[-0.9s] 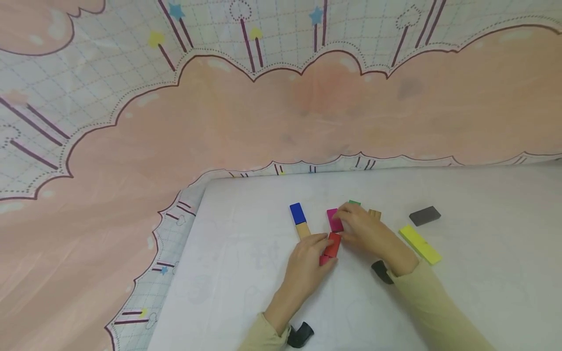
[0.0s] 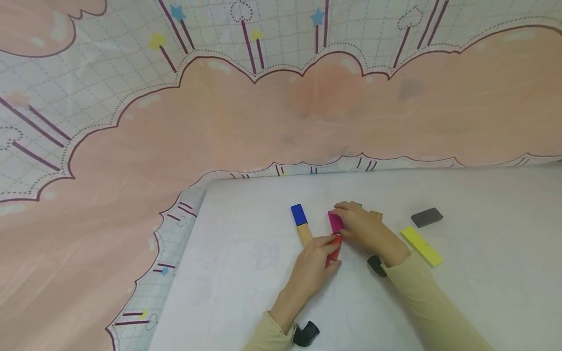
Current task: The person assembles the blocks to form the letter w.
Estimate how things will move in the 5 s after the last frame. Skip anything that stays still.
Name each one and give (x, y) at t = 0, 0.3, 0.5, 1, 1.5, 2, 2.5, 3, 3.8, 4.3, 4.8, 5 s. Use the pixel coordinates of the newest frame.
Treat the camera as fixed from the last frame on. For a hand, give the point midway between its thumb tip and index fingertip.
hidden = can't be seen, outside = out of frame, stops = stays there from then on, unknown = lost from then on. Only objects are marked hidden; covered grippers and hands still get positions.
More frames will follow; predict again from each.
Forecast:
right hand: (329, 223) (328, 224) (328, 224) (329, 223) (331, 223) (333, 225) (333, 226) (333, 227) (333, 227) (334, 226) (341, 217) (344, 215)

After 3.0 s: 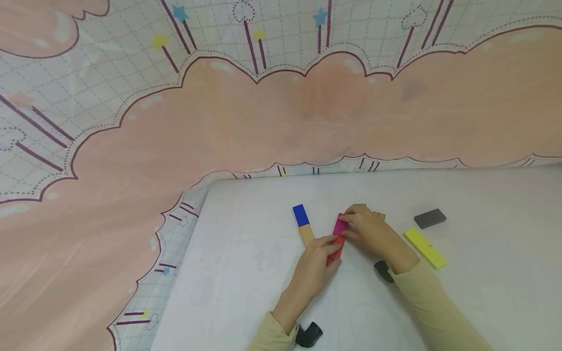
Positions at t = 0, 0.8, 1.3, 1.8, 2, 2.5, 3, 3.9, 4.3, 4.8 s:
left hand: (334, 251) (334, 251) (334, 251) (336, 247) (336, 245) (338, 245) (339, 247) (342, 247) (342, 246) (337, 229)
right hand: (335, 228) (335, 228) (336, 227) (343, 218) (346, 216) (348, 214) (350, 212) stops

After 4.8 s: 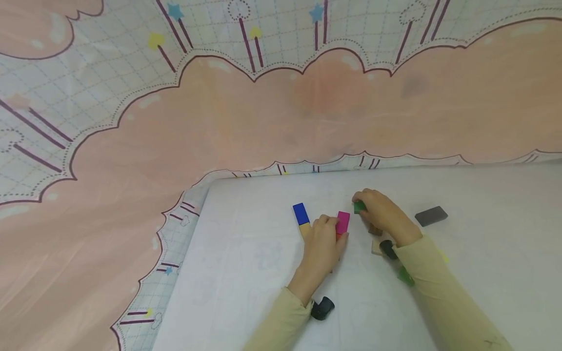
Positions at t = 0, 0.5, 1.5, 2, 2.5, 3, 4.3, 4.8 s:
left hand: (337, 227) (336, 231) (336, 230) (337, 231) (336, 231) (333, 226) (320, 264) (320, 264)
right hand: (351, 208) (351, 207) (344, 209) (343, 210) (343, 209) (343, 210) (343, 222) (341, 226)

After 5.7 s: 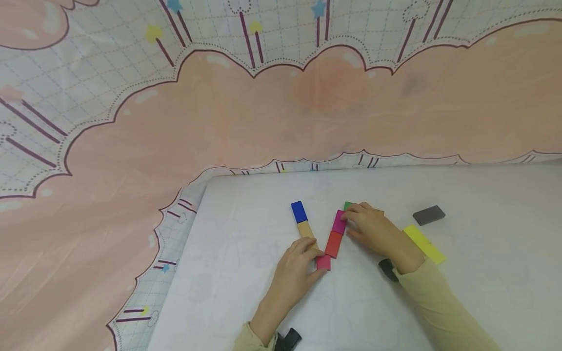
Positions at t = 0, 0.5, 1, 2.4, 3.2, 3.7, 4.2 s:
right hand: (339, 226) (341, 223) (349, 218) (363, 221) (364, 221) (364, 221) (365, 217)

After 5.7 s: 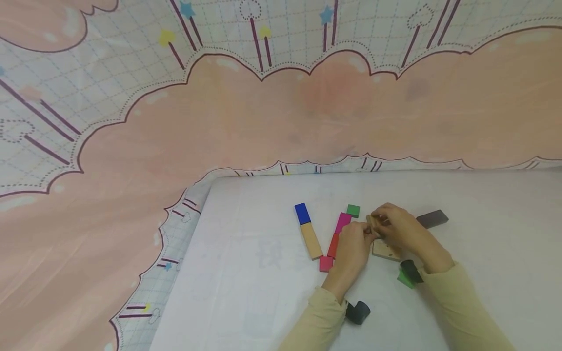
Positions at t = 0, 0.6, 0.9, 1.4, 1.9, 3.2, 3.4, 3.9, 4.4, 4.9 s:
left hand: (369, 233) (353, 231) (347, 231) (339, 233) stops

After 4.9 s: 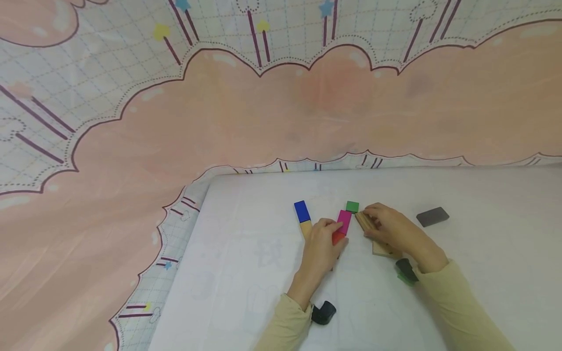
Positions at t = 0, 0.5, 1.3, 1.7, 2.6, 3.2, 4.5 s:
right hand: (357, 224) (359, 224) (369, 234) (372, 242) (374, 251) (374, 250) (372, 246)

